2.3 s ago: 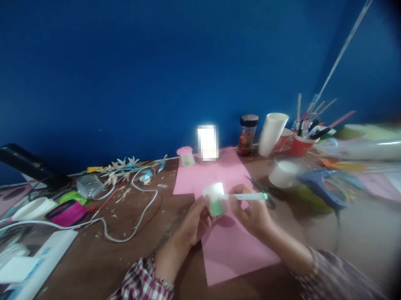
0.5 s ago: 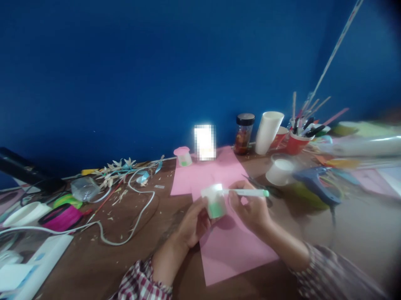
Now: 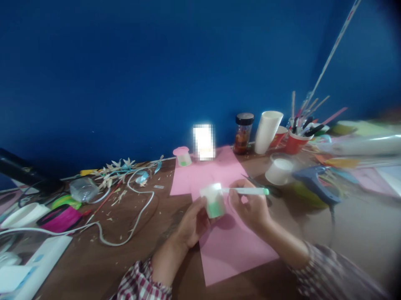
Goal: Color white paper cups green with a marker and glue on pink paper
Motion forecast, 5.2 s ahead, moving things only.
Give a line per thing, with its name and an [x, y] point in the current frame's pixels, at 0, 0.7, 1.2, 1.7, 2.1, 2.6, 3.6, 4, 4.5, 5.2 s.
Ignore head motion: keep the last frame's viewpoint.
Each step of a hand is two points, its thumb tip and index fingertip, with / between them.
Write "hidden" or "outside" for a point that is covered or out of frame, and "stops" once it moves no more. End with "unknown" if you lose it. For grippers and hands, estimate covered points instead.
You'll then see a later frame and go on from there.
white marker with green end: [244, 191] [245, 191] [245, 191] [246, 190] [246, 191] [245, 192] [244, 194] [246, 200] stops
right hand: [232, 190]/[232, 195] [232, 190]/[232, 193] [233, 190]/[232, 193] [233, 190]/[232, 193] [233, 190]/[232, 193] [231, 192]/[231, 195] [231, 194]/[232, 197] stops

